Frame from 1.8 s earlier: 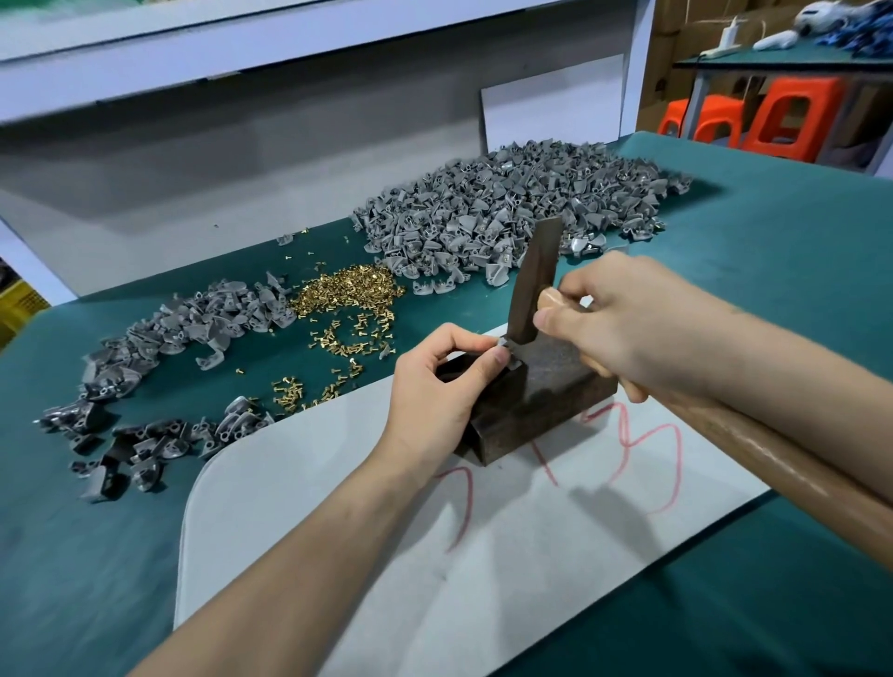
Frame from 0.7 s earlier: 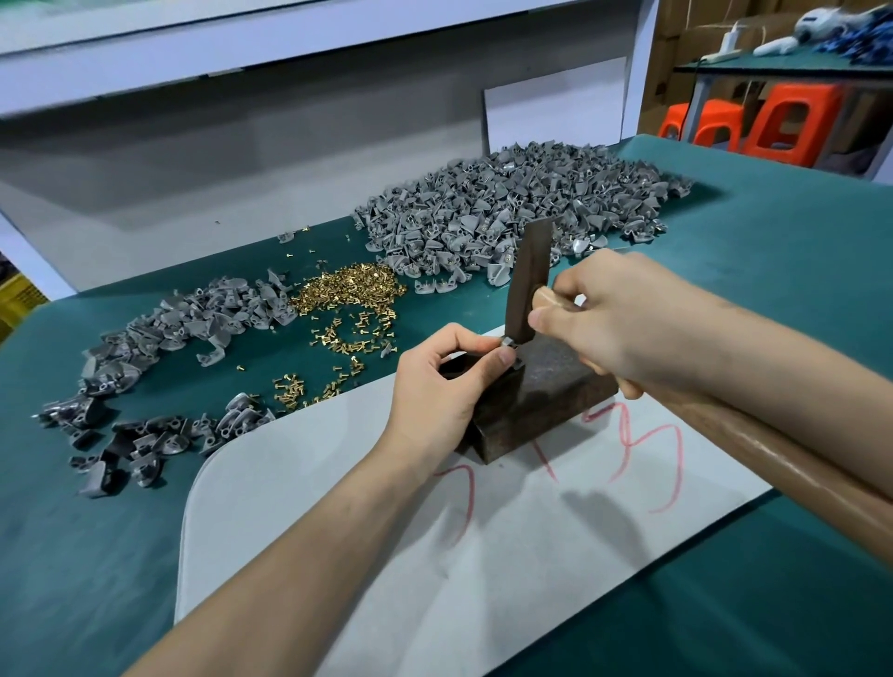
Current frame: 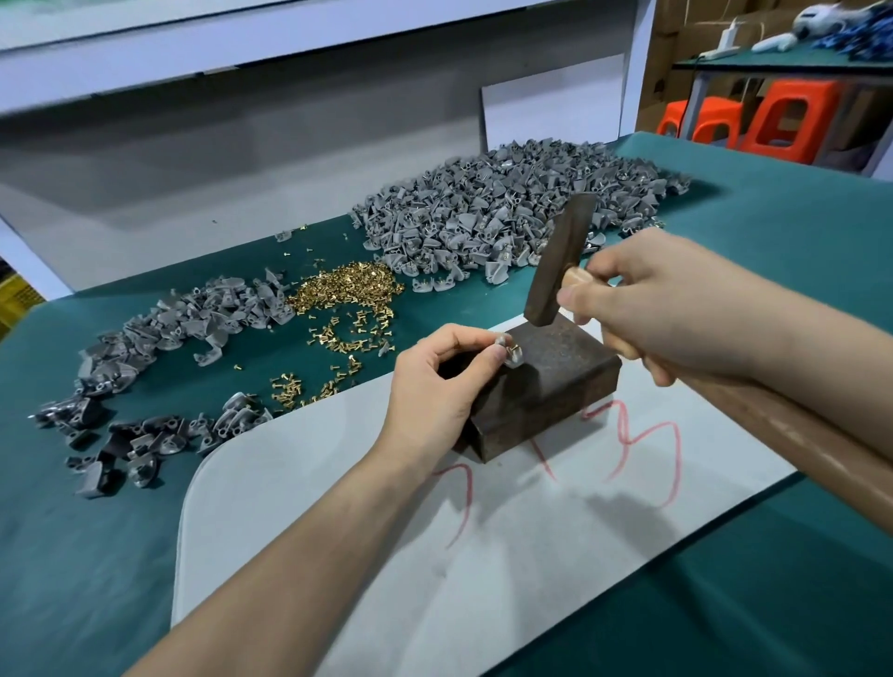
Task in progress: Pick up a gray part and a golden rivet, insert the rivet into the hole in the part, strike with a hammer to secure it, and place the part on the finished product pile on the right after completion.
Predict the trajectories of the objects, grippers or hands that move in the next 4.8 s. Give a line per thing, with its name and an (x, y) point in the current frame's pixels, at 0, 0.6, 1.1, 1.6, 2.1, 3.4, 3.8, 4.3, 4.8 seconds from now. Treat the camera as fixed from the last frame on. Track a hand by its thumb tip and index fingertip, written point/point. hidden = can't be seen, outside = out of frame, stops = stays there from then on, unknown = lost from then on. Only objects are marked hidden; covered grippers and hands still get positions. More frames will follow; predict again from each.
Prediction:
wooden-handled hammer: (712, 391) (707, 380) (707, 387) (725, 384) (698, 378) (686, 439) (689, 446) (688, 445) (684, 440)
left hand: (500, 351)/(503, 347) (506, 361)/(507, 360) (502, 359)/(508, 359) (499, 362)/(502, 361) (503, 356)/(508, 361) (345, 340)/(353, 331) (289, 330)/(296, 329) (255, 382)/(259, 385) (428, 310)/(432, 304)
right hand: (561, 287)/(591, 323) (534, 285)/(586, 313) (533, 290)/(580, 321) (541, 280)/(593, 318) (577, 267)/(578, 309) (611, 317)/(622, 329) stops

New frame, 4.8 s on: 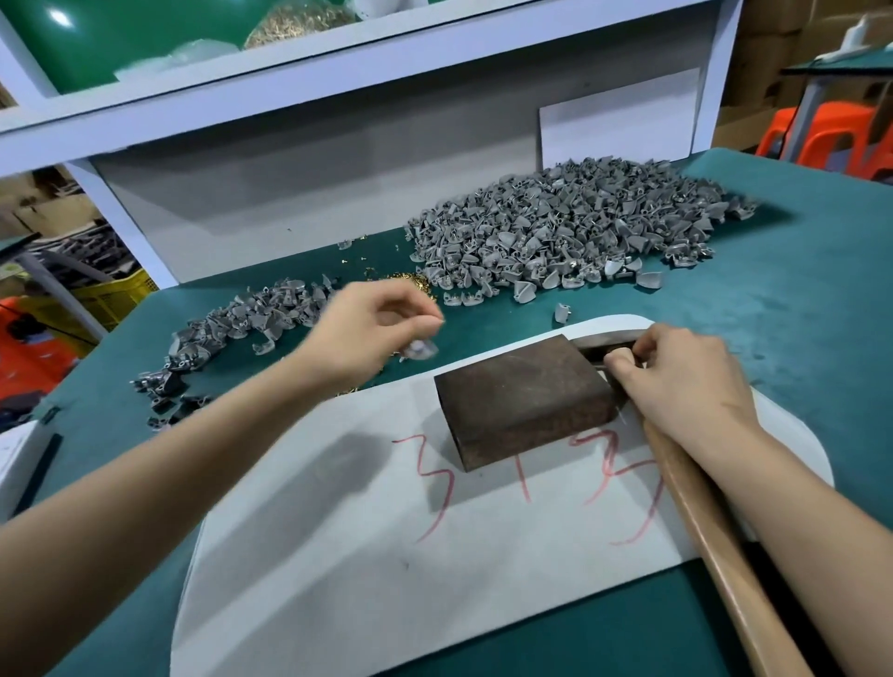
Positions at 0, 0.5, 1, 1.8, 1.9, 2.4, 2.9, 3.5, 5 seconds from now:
wooden-handled hammer: (684, 482) (683, 550) stops
gray plastic part: (419, 348) (516, 381) (513, 382) (502, 374) (500, 376) (503, 373) (491, 383) (505, 384) (506, 382)
left hand: (434, 326)/(437, 320) (523, 348)/(530, 351) (520, 341)/(533, 341) (493, 376)/(502, 371) (491, 376)/(501, 365) (505, 382)/(509, 359) (501, 389)/(498, 376) (506, 389)/(510, 373) (509, 400)/(511, 365)
right hand: (621, 344)/(637, 353) (549, 349)/(542, 336) (550, 343)/(528, 330) (511, 381)/(509, 375) (508, 383)/(506, 379) (506, 377)/(511, 359) (504, 386)/(504, 377) (510, 379)/(513, 385) (514, 380)/(516, 389)

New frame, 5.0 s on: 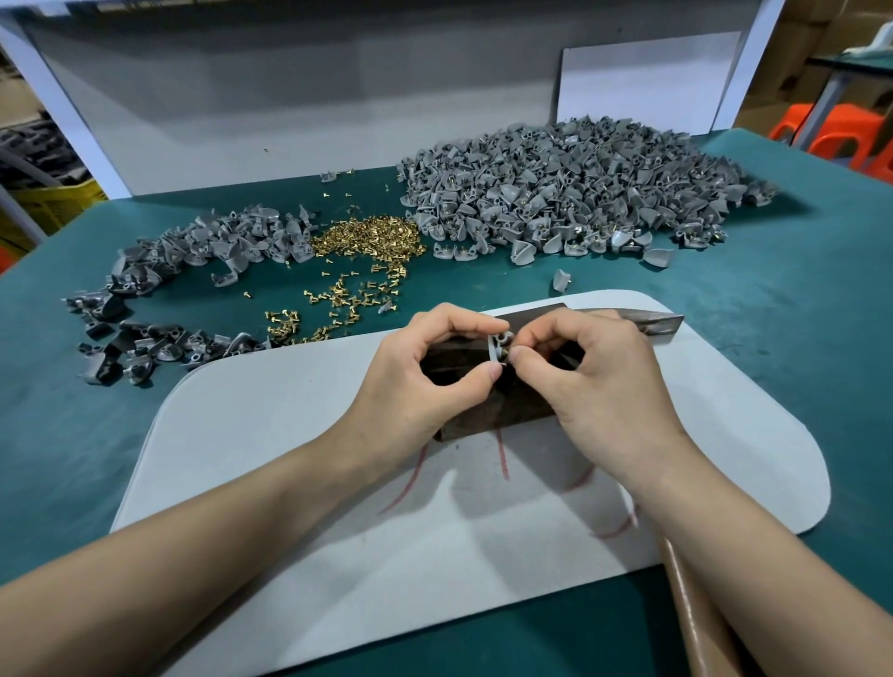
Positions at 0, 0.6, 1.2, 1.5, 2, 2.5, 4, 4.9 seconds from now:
wooden-handled hammer: (677, 561) (677, 561) (677, 561) (677, 561) (677, 561) (677, 561) (756, 432) (703, 495)
left hand: (499, 369)/(507, 330) (506, 368)/(510, 331) (504, 367)/(508, 333) (505, 370)/(508, 334) (508, 368)/(508, 339) (504, 365)/(505, 334) (483, 351)/(484, 350) (488, 355)/(483, 356)
right hand: (507, 347)/(510, 357) (505, 346)/(510, 361) (503, 345)/(508, 358) (504, 351)/(503, 355) (505, 354)/(503, 359) (505, 356)/(505, 357) (639, 331)/(641, 348) (534, 317)/(584, 342)

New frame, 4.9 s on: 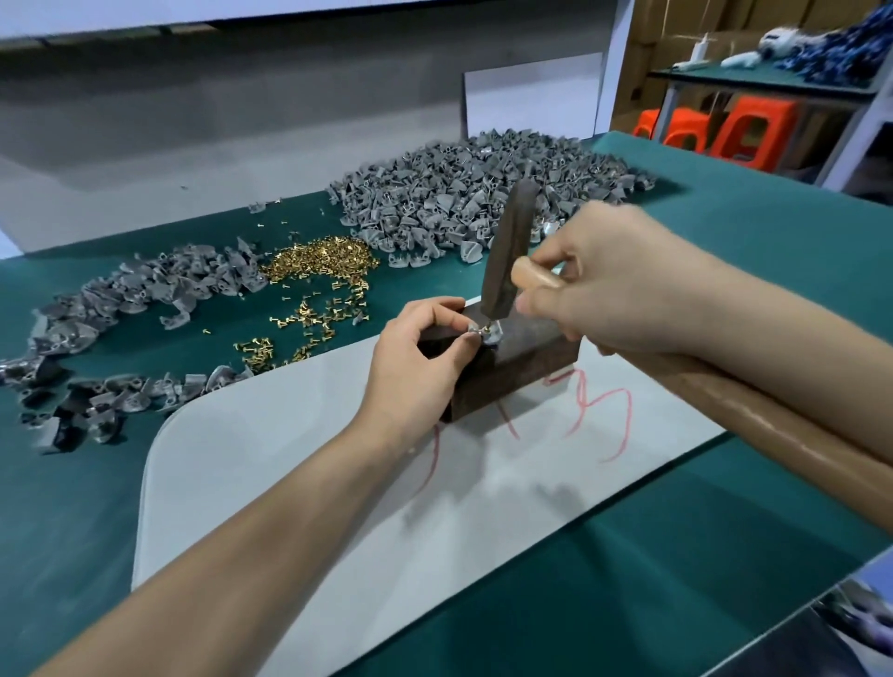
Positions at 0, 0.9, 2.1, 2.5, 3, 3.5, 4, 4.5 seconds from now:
wooden-handled hammer: (691, 384) (701, 359) (684, 359) (674, 372) (645, 367) (600, 387) (613, 382) (626, 354)
gray plastic part: (488, 334) (492, 332) (491, 335) (491, 336) (495, 331) (474, 328) (477, 319) (464, 316)
golden rivet: (487, 329) (490, 325) (491, 328) (491, 327) (493, 327) (488, 322) (484, 318) (471, 313)
left hand: (475, 336)/(475, 335) (481, 337)/(479, 339) (480, 335)/(485, 341) (478, 334)/(484, 343) (483, 336)/(477, 344) (477, 332)/(471, 330) (492, 334)/(479, 314) (479, 329)/(464, 294)
right hand: (521, 287)/(566, 300) (525, 264)/(564, 274) (556, 260)/(569, 287) (555, 286)/(561, 311) (522, 305)/(554, 284) (489, 334)/(480, 328) (497, 322)/(489, 316) (496, 266)/(512, 294)

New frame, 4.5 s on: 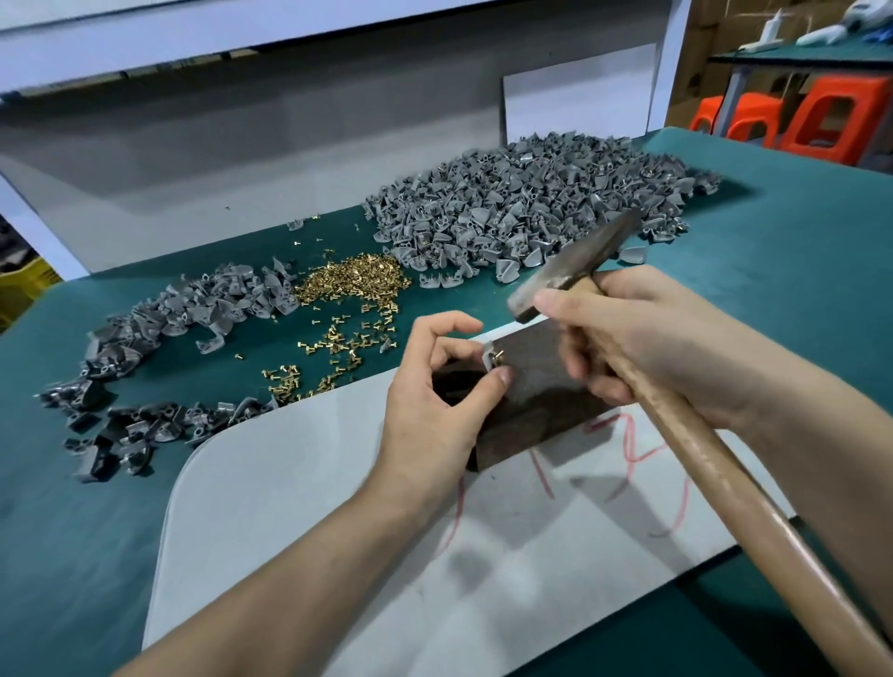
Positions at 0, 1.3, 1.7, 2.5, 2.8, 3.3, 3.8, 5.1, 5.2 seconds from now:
wooden-handled hammer: (684, 433) (685, 469) (684, 473) (676, 478) (677, 479) (697, 466) (698, 463) (697, 438) (692, 452)
gray plastic part: (491, 357) (491, 347) (495, 349) (493, 349) (493, 349) (493, 351) (494, 362) (507, 369) (506, 368)
left hand: (509, 371)/(491, 334) (491, 364)/(492, 325) (496, 365)/(497, 326) (496, 363)/(491, 324) (496, 362)/(493, 327) (487, 352)/(498, 324) (483, 346)/(495, 332) (494, 375)/(503, 376) (494, 372)/(506, 371)
right hand: (526, 305)/(545, 339) (533, 298)/(541, 358) (530, 295)/(542, 356) (523, 294)/(539, 349) (527, 293)/(542, 350) (551, 291)/(557, 351) (548, 313)/(553, 373) (551, 286)/(563, 354) (545, 298)/(560, 362)

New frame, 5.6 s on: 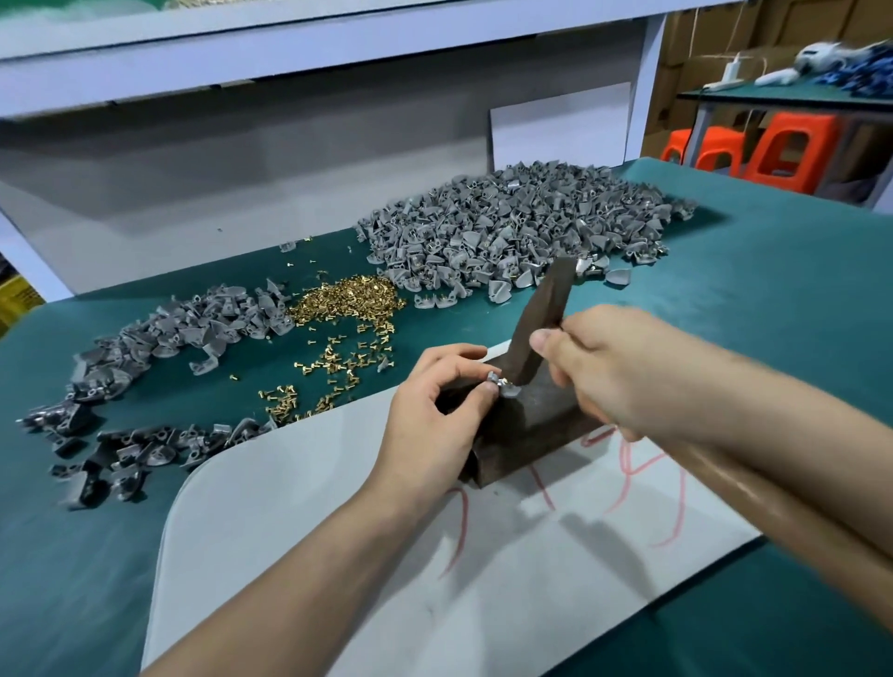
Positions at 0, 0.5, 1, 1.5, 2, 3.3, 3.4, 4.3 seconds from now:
wooden-handled hammer: (698, 463) (712, 440) (710, 451) (717, 422) (678, 464) (671, 504) (667, 497) (711, 458)
gray plastic part: (504, 385) (508, 386) (508, 385) (514, 383) (525, 394) (521, 400) (517, 391) (500, 388)
golden rivet: (504, 380) (511, 379) (509, 380) (514, 375) (526, 386) hidden hidden hidden
left hand: (491, 389)/(505, 386) (495, 390)/(505, 390) (494, 390)/(504, 391) (500, 384)/(509, 397) (510, 391)/(514, 399) (509, 391)/(511, 402) (511, 389)/(508, 400) (492, 368)/(495, 376)
right hand: (537, 307)/(565, 369) (540, 290)/(584, 351) (528, 309)/(564, 354) (536, 262)/(560, 329) (533, 360)/(547, 387) (521, 394)/(537, 415) (521, 390)/(526, 406) (550, 316)/(585, 375)

